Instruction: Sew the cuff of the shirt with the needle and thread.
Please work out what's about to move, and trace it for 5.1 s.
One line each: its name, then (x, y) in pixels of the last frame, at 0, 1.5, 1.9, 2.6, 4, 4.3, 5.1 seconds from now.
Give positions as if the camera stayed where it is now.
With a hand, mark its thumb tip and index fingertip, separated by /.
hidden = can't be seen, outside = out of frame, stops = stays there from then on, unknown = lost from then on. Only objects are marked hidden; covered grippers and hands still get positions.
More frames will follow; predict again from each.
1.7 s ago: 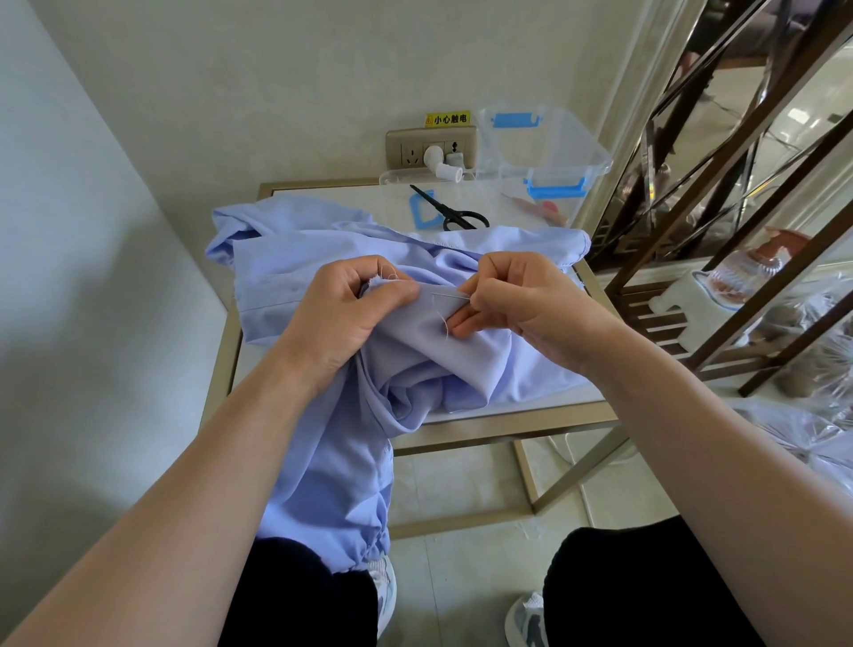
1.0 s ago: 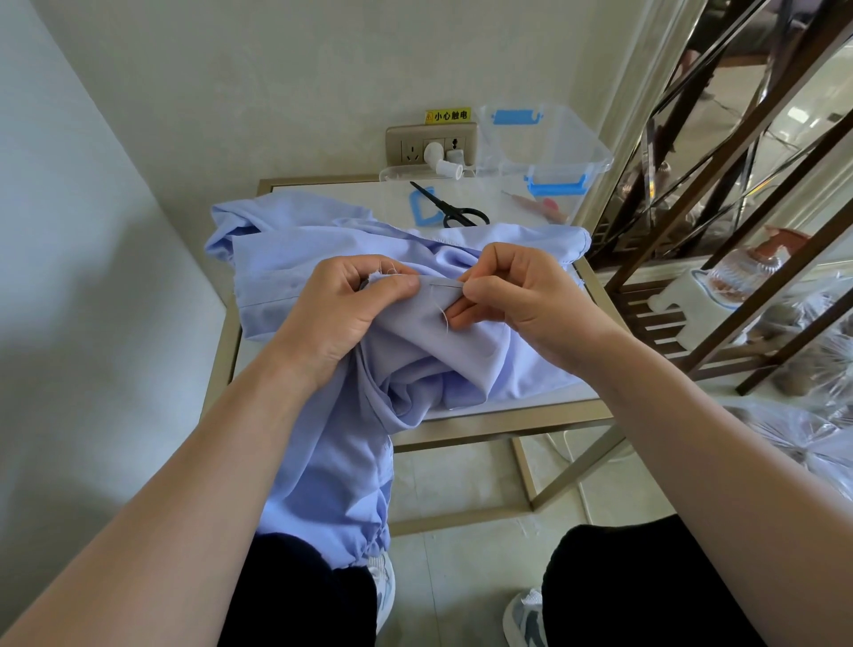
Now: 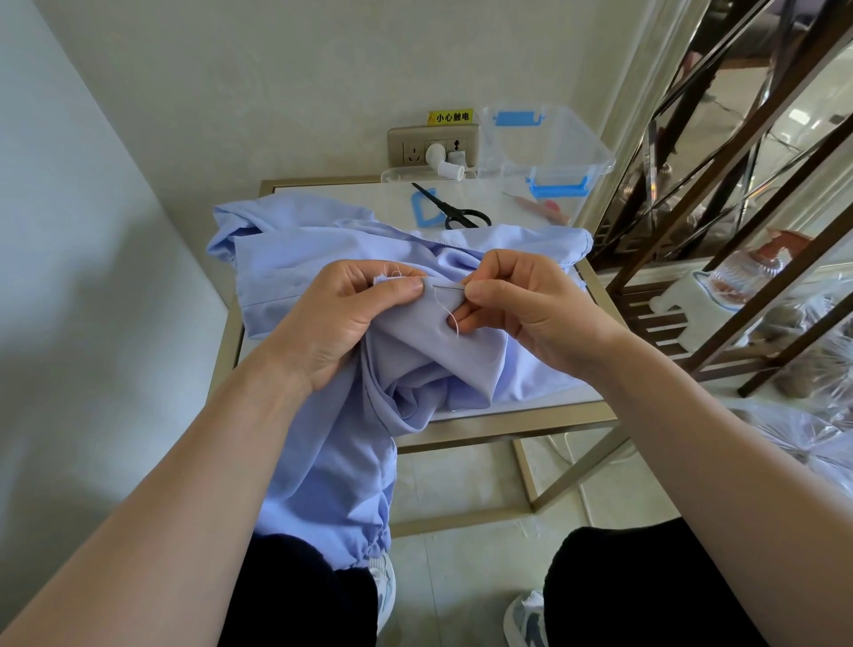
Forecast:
sewing needle with white thread: (449, 287) (435, 281) (474, 394) (449, 272) (450, 285) stops
left hand: (424, 285)/(439, 293) (431, 281)/(433, 312) (422, 269)/(423, 288) (429, 276)/(424, 300) (422, 279)/(431, 299) (425, 283)/(438, 297) (439, 279)/(447, 310)
right hand: (465, 293)/(471, 293) (439, 275)/(442, 274) (475, 410)/(476, 417) (458, 276)/(470, 283) (465, 291)/(471, 290) (464, 291)/(467, 291) (458, 293)/(457, 295)

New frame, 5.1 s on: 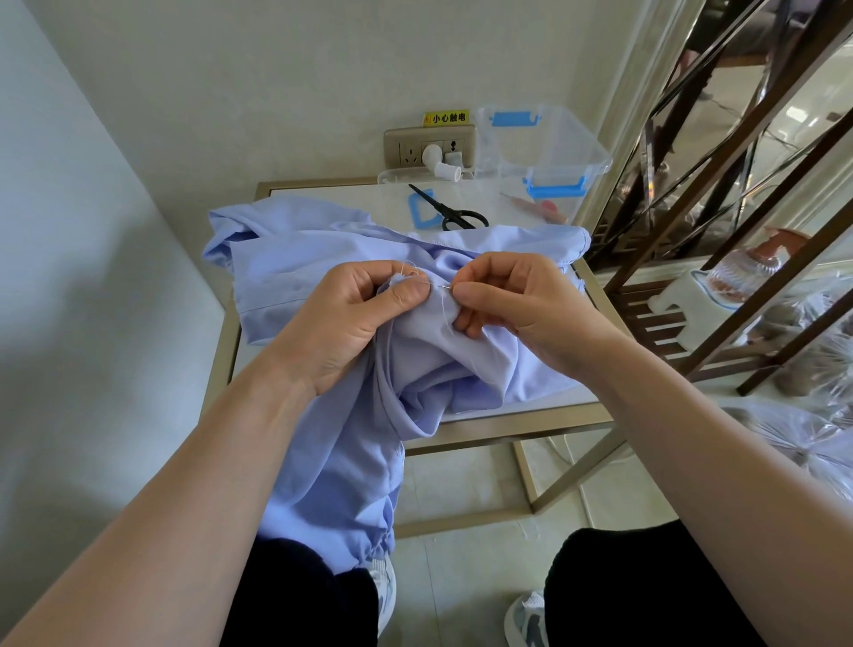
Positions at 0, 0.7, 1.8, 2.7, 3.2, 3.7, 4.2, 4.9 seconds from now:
sewing needle with white thread: (444, 285) (428, 287) (476, 250) (446, 292) (448, 289) (451, 289) (444, 286) (444, 285)
left hand: (435, 282)/(443, 313) (445, 282)/(430, 328) (412, 267)/(402, 294) (414, 277)/(417, 290) (415, 278)/(419, 282) (418, 277)/(416, 293) (414, 275)/(421, 285) (426, 284)/(435, 309)
right hand: (454, 296)/(454, 298) (433, 288)/(435, 285) (482, 271)/(469, 261) (461, 297)/(470, 294) (465, 297)/(468, 293) (467, 296)/(468, 295) (461, 291)/(468, 296) (463, 290)/(459, 293)

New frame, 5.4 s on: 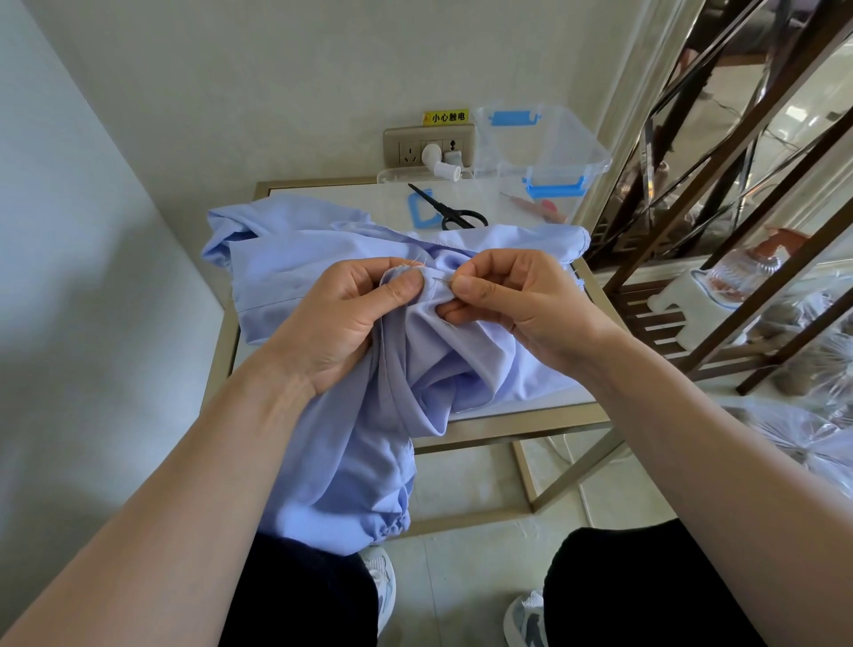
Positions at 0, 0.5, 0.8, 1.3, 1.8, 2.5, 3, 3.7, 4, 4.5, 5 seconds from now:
sewing needle with white thread: (441, 280) (441, 279) (438, 283) (441, 284) (439, 284) (430, 293) (458, 286) (467, 256) (436, 270) (443, 283) (447, 287)
left hand: (426, 276)/(451, 291) (422, 278)/(439, 299) (436, 279)/(451, 286) (435, 283)/(453, 290) (439, 286)/(444, 308) (446, 284)/(436, 326) (417, 271)/(404, 297) (416, 269)/(409, 289) (419, 277)/(407, 299) (408, 275)/(413, 281) (411, 275)/(412, 282)
right hand: (460, 286)/(454, 290) (459, 285)/(455, 290) (449, 286)/(446, 292) (446, 294)/(451, 291) (444, 290)/(449, 287) (435, 283)/(435, 283) (456, 294)/(461, 301) (470, 269)/(458, 262) (441, 278)/(450, 284) (456, 294)/(466, 295) (468, 294)/(471, 295)

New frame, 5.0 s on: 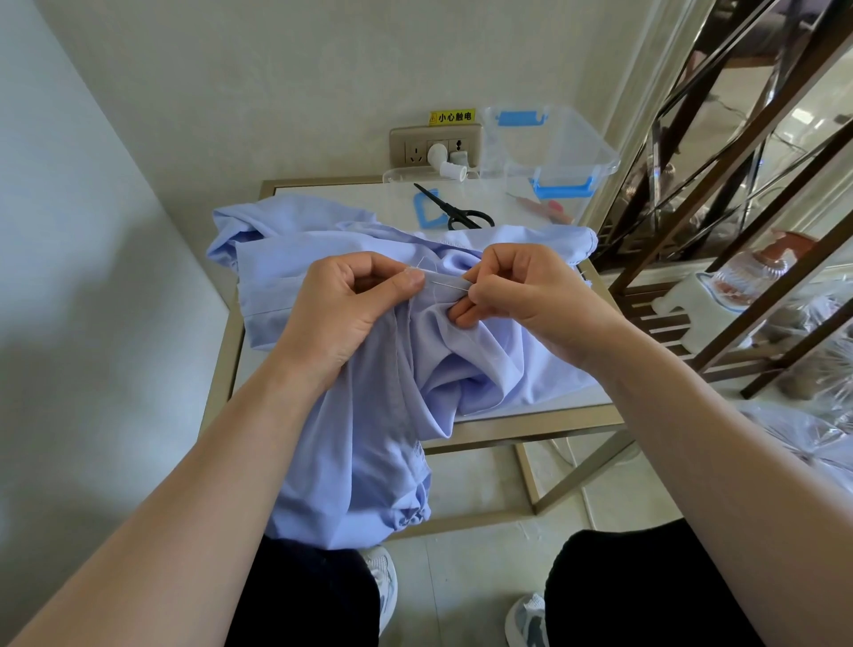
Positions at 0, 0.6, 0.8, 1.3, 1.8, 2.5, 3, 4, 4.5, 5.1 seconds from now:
sewing needle with white thread: (454, 287) (454, 279) (454, 277) (451, 278) (446, 286) (445, 280) (433, 282) (460, 248) (432, 281) (480, 257)
left hand: (419, 274)/(419, 282) (414, 276)/(421, 284) (414, 274)/(426, 284) (417, 279)/(434, 284) (435, 290)/(442, 298) (434, 284)/(442, 293) (420, 278)/(427, 289) (415, 271)/(418, 275) (418, 273)/(422, 278) (414, 270)/(424, 272)
right hand: (475, 294)/(479, 296) (469, 282)/(474, 284) (472, 280)/(472, 281) (472, 284)/(472, 287) (459, 291)/(458, 297) (452, 284)/(455, 278) (443, 280)/(445, 278) (476, 255)/(472, 254) (434, 297)/(451, 307) (466, 273)/(452, 273)

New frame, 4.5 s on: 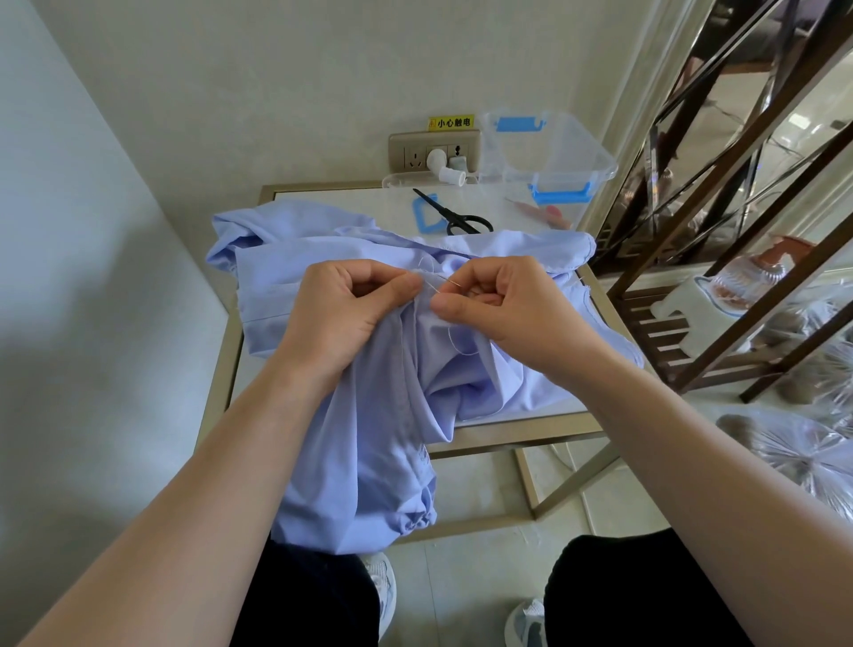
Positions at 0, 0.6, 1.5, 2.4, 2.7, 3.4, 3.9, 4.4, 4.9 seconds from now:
sewing needle with white thread: (431, 287) (479, 263) (427, 278) (431, 287) (430, 287) (426, 278) (432, 264) (526, 220) (548, 213)
left hand: (417, 279)/(420, 283) (412, 276)/(423, 277) (408, 274)/(410, 273) (410, 279)/(405, 271) (418, 275)/(409, 273) (417, 286)/(419, 283) (412, 285)/(417, 288) (409, 288)/(414, 292) (405, 285)/(406, 289)
right hand: (433, 303)/(449, 312) (464, 278)/(450, 278) (447, 282)/(439, 288) (449, 294)/(432, 295) (449, 296)/(432, 296) (438, 276)/(445, 272) (438, 278)/(433, 285) (510, 223)/(516, 232) (554, 224)/(546, 232)

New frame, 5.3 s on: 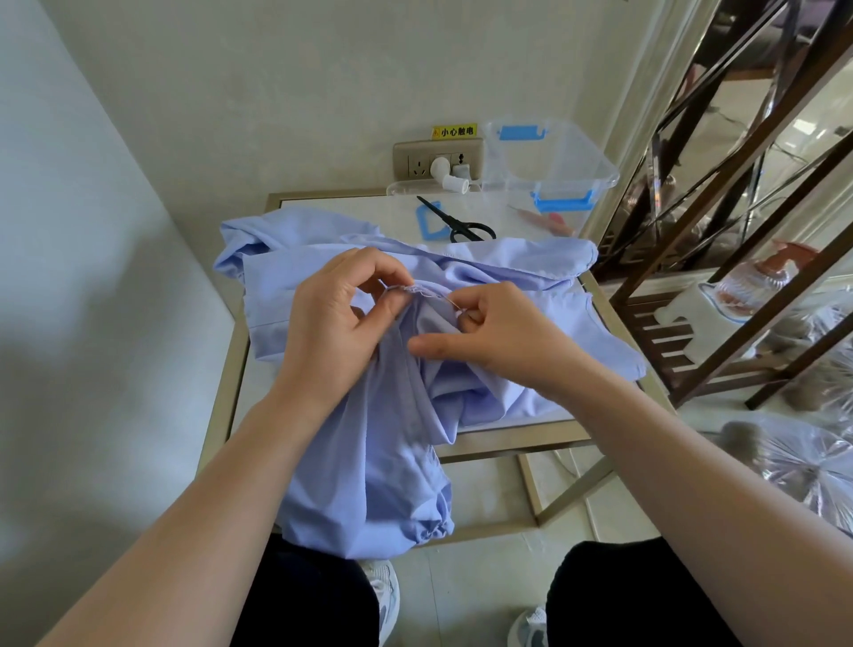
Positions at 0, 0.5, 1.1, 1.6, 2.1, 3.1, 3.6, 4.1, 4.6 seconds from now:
light blue shirt: (405, 354) (413, 342) (401, 325) (409, 287) (414, 296) (417, 306) (405, 305) stops
sewing needle with white thread: (454, 307) hidden hidden hidden hidden (529, 170) (499, 172) (506, 183) (413, 360)
left hand: (403, 286)/(406, 285) (427, 406)/(370, 374) (347, 294)/(375, 274) (350, 334)/(348, 261) (447, 325)/(421, 268) (431, 375)/(436, 377) (389, 320)/(442, 316) (382, 366)/(391, 357) (391, 374)/(380, 367)
right hand: (406, 344)/(464, 340) (443, 280)/(456, 302) (466, 272)/(477, 287) (450, 311)/(450, 294) (440, 297)/(439, 286) (519, 210)/(493, 202) (492, 204)/(464, 201) (495, 213)/(471, 202) (434, 363)/(430, 365)

